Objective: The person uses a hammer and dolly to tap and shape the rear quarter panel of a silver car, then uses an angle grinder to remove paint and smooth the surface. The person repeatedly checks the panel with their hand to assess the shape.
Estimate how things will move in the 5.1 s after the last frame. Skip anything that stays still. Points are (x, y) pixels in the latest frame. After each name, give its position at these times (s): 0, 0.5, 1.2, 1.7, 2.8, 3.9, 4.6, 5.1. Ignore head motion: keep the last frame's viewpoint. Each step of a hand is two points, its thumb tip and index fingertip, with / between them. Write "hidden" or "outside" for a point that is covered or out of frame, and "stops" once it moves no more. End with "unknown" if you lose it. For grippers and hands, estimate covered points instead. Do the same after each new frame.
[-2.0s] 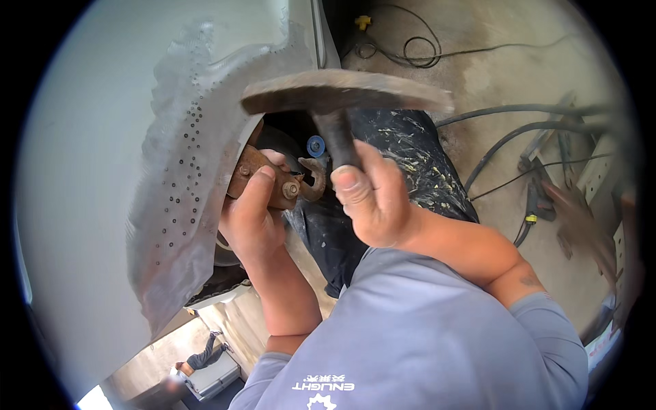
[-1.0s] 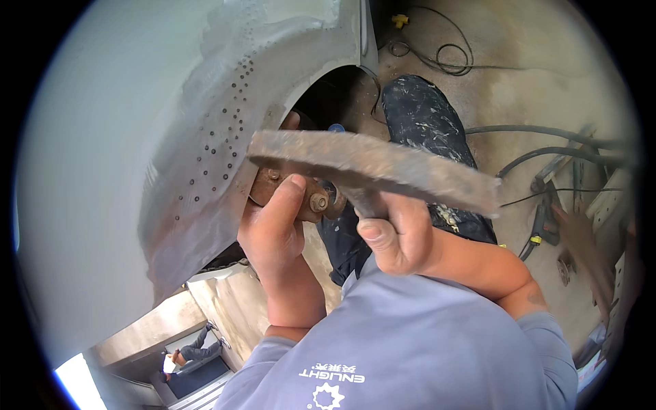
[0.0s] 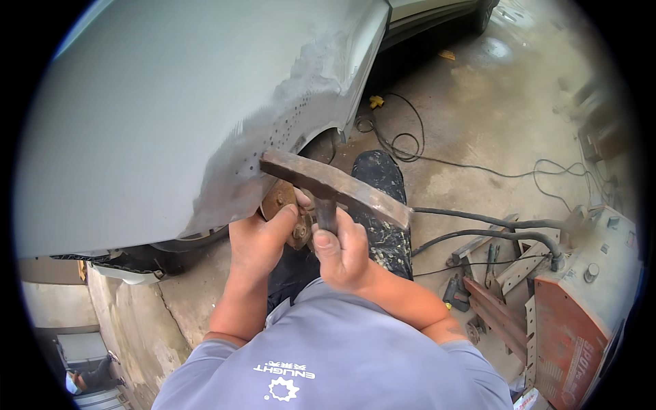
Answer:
metal body hammer: (327, 205) (349, 157) (358, 94) (326, 142) (265, 186) (332, 159) (361, 150) (358, 147)
rusty metal dolly with hook: (287, 213) (291, 211) (288, 209) (284, 208) hidden (301, 160) (316, 159) (321, 150)
left hand: (289, 207)/(287, 177) (293, 200)/(289, 157) (289, 192)/(286, 157) (286, 189)/(282, 157) (280, 187)/(277, 160) (312, 150)/(306, 125) (325, 142)/(328, 125) (326, 138)/(327, 124)
right hand: (319, 234)/(315, 218) (347, 181)/(344, 192) (360, 112)/(358, 134) (331, 196)/(325, 185) (276, 242)/(295, 219) (328, 182)/(318, 189) (349, 160)/(337, 177) (354, 156)/(342, 167)

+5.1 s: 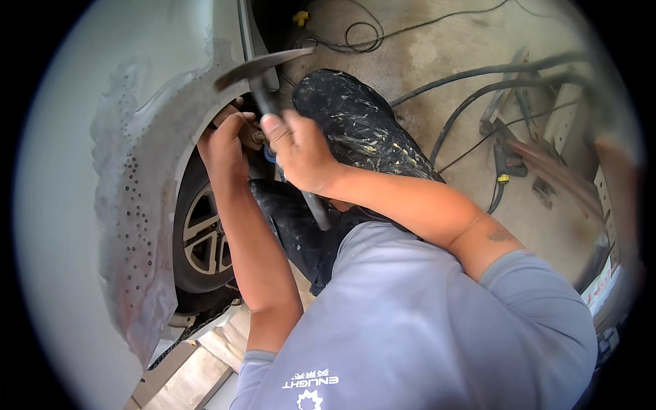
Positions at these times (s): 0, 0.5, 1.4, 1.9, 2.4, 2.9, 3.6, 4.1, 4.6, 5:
metal body hammer: (266, 102) (264, 111) (278, 97) (278, 101) (276, 101) (276, 106) (268, 111) (256, 121) (295, 150) (310, 149)
rusty metal dolly with hook: (246, 129) (242, 128) (250, 131) (252, 129) (252, 123) (254, 128) (252, 130) (229, 148) (261, 166) (297, 166)
silver car rear door: (77, 143) (77, 143) (77, 143) (77, 143) (77, 143) (77, 143) (77, 143) (77, 143) (77, 143) (105, 138)
left hand: (239, 116)/(230, 100) (236, 117)/(229, 107) (239, 116)/(238, 108) (241, 114)/(242, 108) (246, 111)/(247, 105) (244, 112)/(244, 107) (244, 120)/(236, 111) (233, 145)/(228, 137) (251, 147)/(257, 149) (192, 135)/(186, 122)
right hand: (266, 118)/(272, 133) (262, 130)/(269, 146) (269, 111)/(276, 134) (277, 105)/(280, 129) (275, 101)/(279, 124) (274, 108)/(281, 131) (270, 111)/(275, 131) (258, 129)/(267, 147) (282, 170)/(278, 165) (303, 156)/(298, 166)

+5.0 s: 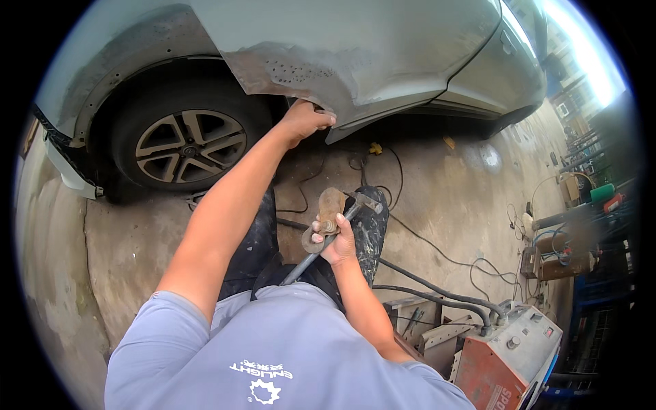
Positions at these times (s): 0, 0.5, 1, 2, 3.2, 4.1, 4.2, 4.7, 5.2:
metal body hammer: (346, 217) (348, 219) (342, 227) (333, 222) (397, 238) hidden hidden hidden (405, 251)
rusty metal dolly with hook: (327, 213) (327, 215) (322, 223) (318, 216) (384, 226) hidden hidden hidden hidden
silver car rear door: (333, 31) outside (336, 4) outside stops
left hand: (332, 122)/(334, 110) (244, 74)/(252, 64) (274, 11)/outside (186, 15)/outside (281, 64)/(295, 18) (282, 65)/(288, 25) (288, 49)/(290, 7) (268, 61)/(272, 14) (237, 57)/(233, 14)
right hand: (341, 215)/(324, 213) (337, 214)/(328, 212) (330, 221)/(325, 218) (329, 214)/(317, 214) (398, 234)/(380, 224) (339, 338)/(338, 342) (340, 337)/(340, 341) (357, 335)/(356, 337) (397, 255)/(396, 249)

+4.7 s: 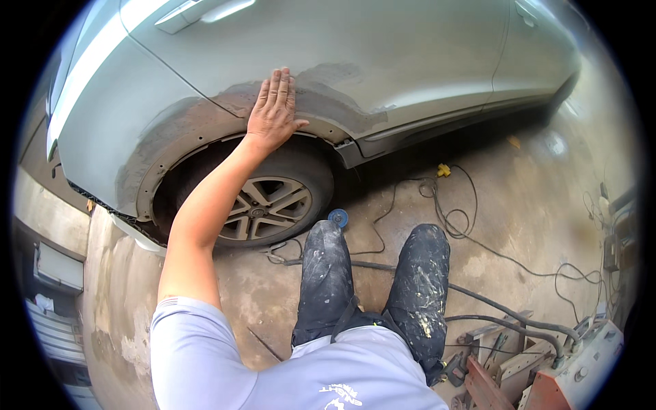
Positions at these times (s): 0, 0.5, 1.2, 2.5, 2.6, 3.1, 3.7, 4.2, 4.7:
metal body hammer: hidden (478, 287) (281, 89) (295, 90) (299, 89) (438, 202) hidden hidden hidden
left hand: (305, 121)/(289, 77) (274, 126)/(251, 88) (220, 104)/(193, 76) unknown
right hand: (437, 368)/(436, 370) (469, 292)/(469, 285) (280, 120)/(293, 90) (289, 113)/(307, 90) (290, 113)/(308, 89) (435, 212)/(434, 205) (438, 374)/(441, 374) (453, 340)/(454, 337) (460, 345)/(462, 344)

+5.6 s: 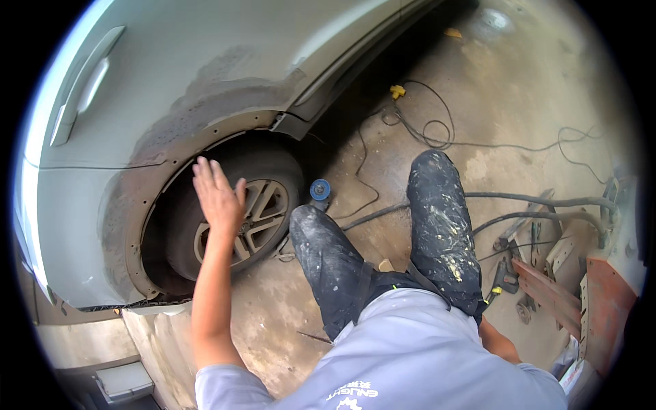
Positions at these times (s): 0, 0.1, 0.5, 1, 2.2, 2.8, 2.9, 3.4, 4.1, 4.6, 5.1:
metal body hammer: hidden hidden hidden hidden (464, 312) (456, 298) (454, 312) (472, 283) (510, 194) (488, 160) hidden
left hand: (243, 180)/(213, 163) (283, 205)/(261, 189) (303, 261)/(317, 264) (369, 329)/(369, 329) (319, 202)/(303, 197) (264, 247)/(274, 249) (267, 244)/(281, 246) (278, 271)/(281, 265) (318, 216)/(310, 218) (327, 223)/(317, 218) (332, 213)/(328, 199)
right hand: (479, 267)/(479, 265) (477, 265)/(476, 263) (483, 256)/(481, 255) (508, 226)/(506, 229) (471, 300)/(473, 299) (448, 293)/(448, 294) (451, 287)/(450, 286) (470, 268)/(471, 263) (505, 195)/(504, 197) (484, 194)/(498, 185) (449, 184)/(460, 175)

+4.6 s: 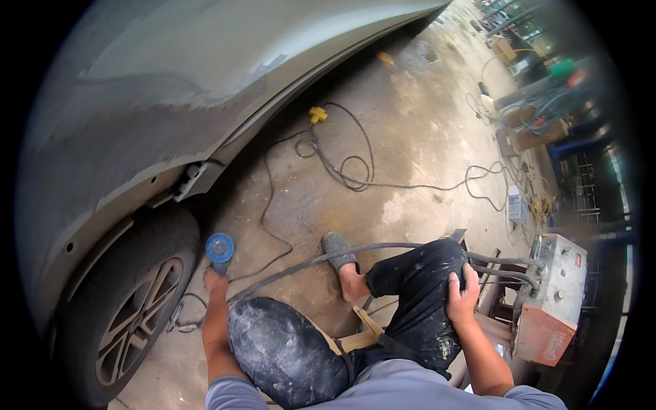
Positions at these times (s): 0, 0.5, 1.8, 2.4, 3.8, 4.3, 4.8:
angle grinder with blue disc: (218, 261) (254, 280) (386, 354) (301, 328) hidden hidden hidden
left hand: (228, 276)/(215, 268) (257, 287)/(247, 268) (404, 360)/(383, 333) (339, 337)/(301, 330) (148, 396)/(105, 391) unknown
right hand: (454, 277)/(464, 266) (432, 277)/(442, 266) (389, 331)/(352, 322) (296, 293)/(277, 304) unknown

